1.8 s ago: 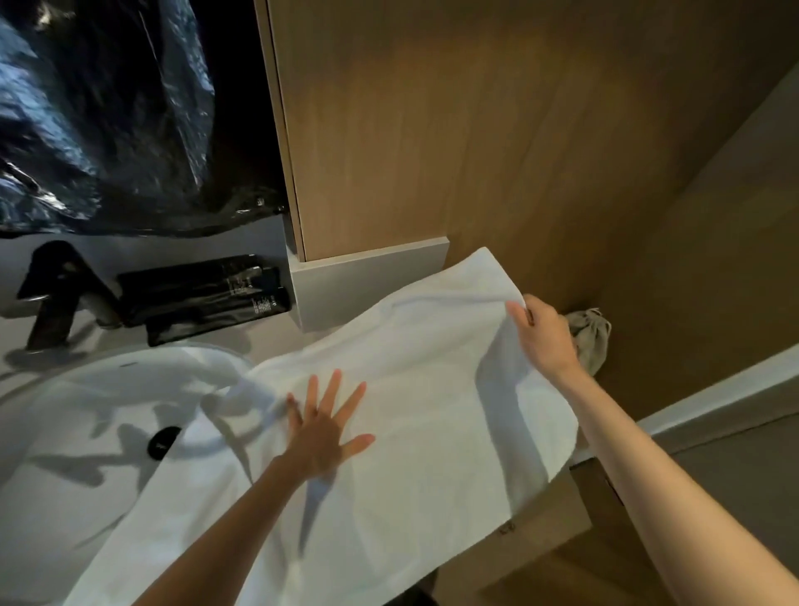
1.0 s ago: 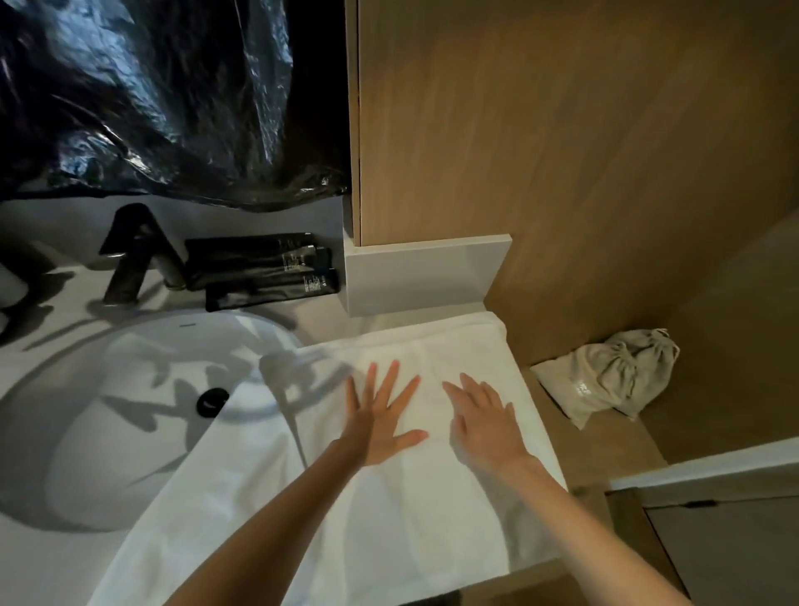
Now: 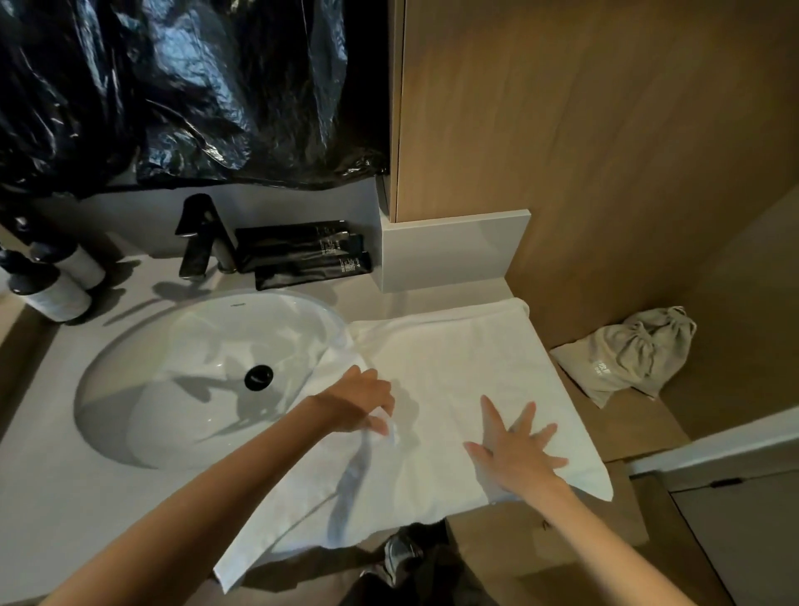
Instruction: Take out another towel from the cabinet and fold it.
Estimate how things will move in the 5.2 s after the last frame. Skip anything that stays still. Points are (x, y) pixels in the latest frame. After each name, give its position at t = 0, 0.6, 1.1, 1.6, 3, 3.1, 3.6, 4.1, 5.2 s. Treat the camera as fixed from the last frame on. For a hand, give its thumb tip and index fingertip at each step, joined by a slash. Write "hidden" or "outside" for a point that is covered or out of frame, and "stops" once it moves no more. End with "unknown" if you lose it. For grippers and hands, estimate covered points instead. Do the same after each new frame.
white towel: (412, 431) (419, 421) (409, 416) (476, 440) outside outside (515, 487) (457, 422) (453, 425)
left hand: (394, 424)/(387, 413) (427, 402)/(426, 391) (384, 453)/(374, 445) (493, 487)/(478, 484) outside outside (351, 348)/(355, 360) (391, 314)/(382, 321) (346, 335)/(349, 345)
right hand: (468, 435)/(485, 395) (476, 451)/(482, 395) (446, 431)/(405, 405) (539, 447)/(517, 444) outside outside (685, 376)/(682, 411) (543, 330)/(548, 342) (525, 314)/(526, 328)

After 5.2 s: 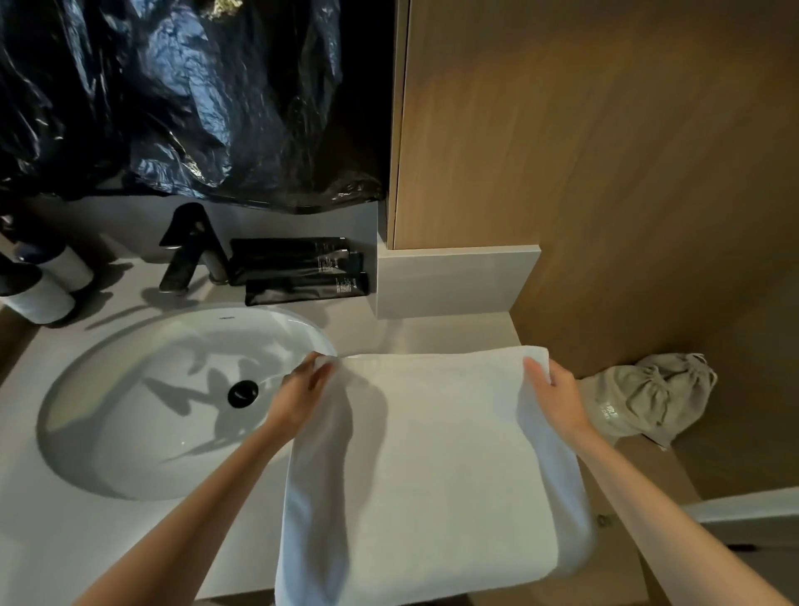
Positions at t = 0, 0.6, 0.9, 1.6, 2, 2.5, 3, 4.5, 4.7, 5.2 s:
white towel: (434, 481) (437, 472) (437, 471) (437, 473) outside outside (438, 507) (433, 441) (435, 448) (431, 437)
left hand: (328, 367)/(330, 379) (339, 355)/(338, 360) (341, 361)/(328, 367) (313, 357)/(323, 366) (127, 536)/(105, 563) outside (289, 368)/(280, 376) (399, 441)/(398, 412) (395, 444)/(391, 415) (421, 364)/(407, 337)
right hand: (526, 360)/(525, 378) (540, 361)/(536, 372) (535, 371)/(532, 359) (566, 346)/(566, 343) outside outside (611, 387)/(602, 381) (475, 435)/(469, 397) (472, 432)/(462, 400) (433, 357)/(436, 336)

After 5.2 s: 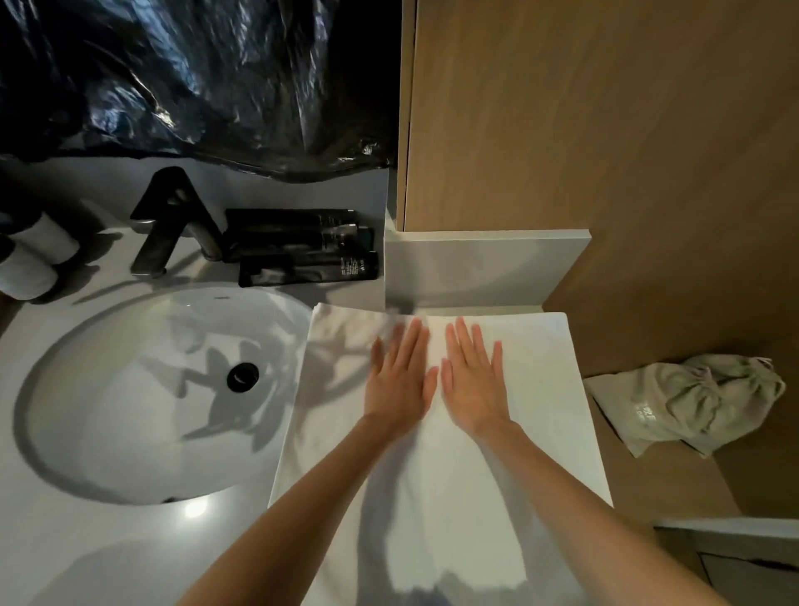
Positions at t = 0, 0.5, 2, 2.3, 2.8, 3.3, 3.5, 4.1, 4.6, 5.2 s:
white towel: (439, 450) (445, 448) (438, 482) (437, 484) (438, 488) (442, 480) (439, 483) (424, 497) (438, 532) (441, 458)
left hand: (433, 366)/(419, 331) (389, 359)/(384, 322) (342, 496)/(330, 436) (406, 547)/(407, 493) (319, 594)/(322, 522) (301, 605)/(353, 563) outside/(345, 572) (257, 552)/(267, 529) (218, 448)/(219, 469) (305, 354)/(304, 358)
right hand: (448, 358)/(453, 331) (502, 358)/(507, 324) (534, 496)/(531, 450) (441, 553)/(443, 493) (548, 566)/(538, 508) outside/(440, 546) outside/(443, 543) outside/(575, 566) (684, 543)/(657, 536) (615, 426)/(599, 438)

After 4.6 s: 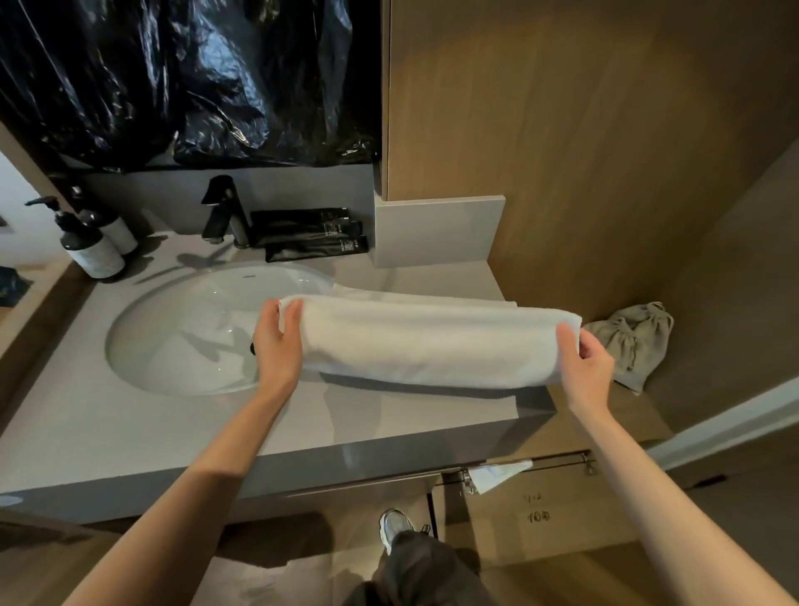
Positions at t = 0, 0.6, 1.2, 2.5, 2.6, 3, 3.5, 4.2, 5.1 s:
white towel: (427, 341) (426, 339) (429, 338) (421, 347) (421, 348) (423, 348) (420, 352) (412, 394) (418, 353)
left hand: (292, 302)/(292, 320) (329, 279)/(327, 287) (337, 274)/(334, 285) (322, 343)/(306, 361) (319, 346)/(305, 361) (410, 329)/(408, 308) (371, 346)/(366, 320) (358, 461)/(355, 395) (324, 330)/(310, 327)
right hand: (560, 325)/(552, 335) (533, 305)/(526, 318) (527, 303)/(527, 318) (527, 359)/(533, 351) (524, 359)/(532, 347) (448, 343)/(445, 310) (477, 354)/(481, 325) (459, 470)/(451, 392) (509, 344)/(520, 345)

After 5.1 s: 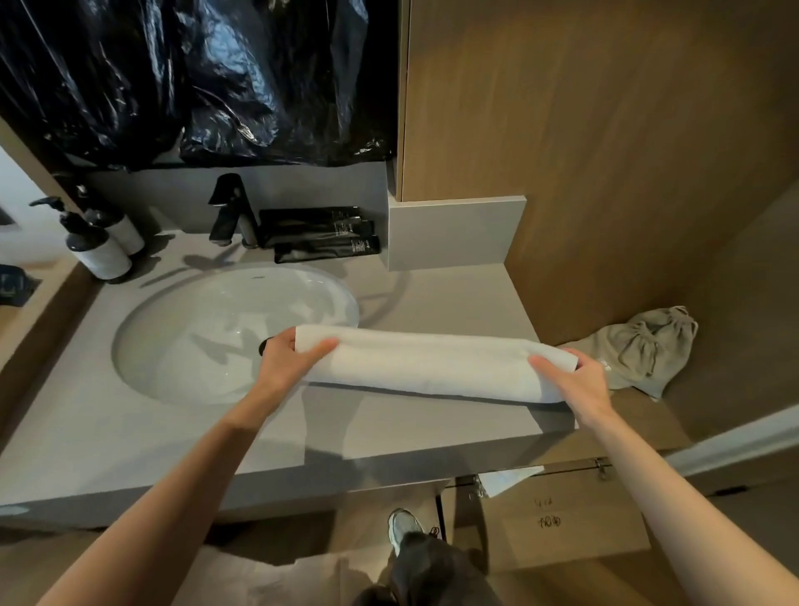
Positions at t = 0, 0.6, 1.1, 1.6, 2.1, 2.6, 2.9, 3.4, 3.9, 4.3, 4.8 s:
white towel: (433, 365) (431, 355) (435, 354) (436, 350) (429, 364) (428, 364) (426, 366) (425, 368) (423, 399) (433, 411) (633, 475)
left hand: (335, 341)/(320, 336) (330, 323)/(321, 339) (328, 315)/(318, 323) (326, 310)/(317, 318) (320, 331)/(310, 338) (418, 353)/(413, 330) (406, 365)/(400, 350) (371, 361)/(358, 333) (368, 398)/(360, 369) (378, 409)/(361, 382) (557, 448)/(474, 432)
right hand: (530, 357)/(542, 358) (529, 334)/(535, 341) (538, 337)/(539, 349) (541, 332)/(543, 341) (536, 350)/(541, 352) (425, 350)/(428, 326) (431, 354)/(425, 331) (479, 351)/(478, 331) (461, 434)/(456, 387) (517, 448)/(470, 406) (728, 532)/(677, 480)

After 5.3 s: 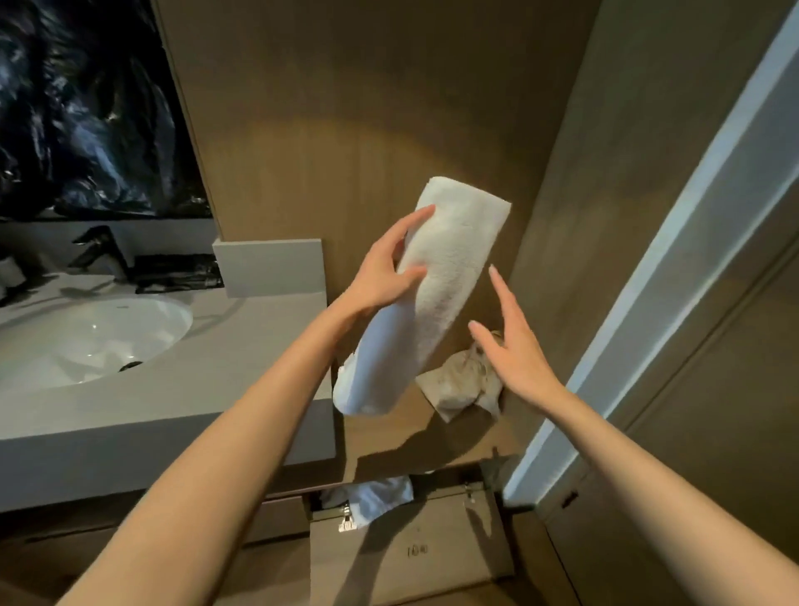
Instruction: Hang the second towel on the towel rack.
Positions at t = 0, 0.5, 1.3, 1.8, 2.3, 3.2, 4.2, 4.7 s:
white towel: (422, 300) (596, 23) outside outside outside outside outside outside
left hand: (431, 265)/(428, 216) outside outside outside outside outside outside outside
right hand: (467, 317)/(487, 262) outside outside outside outside outside outside outside

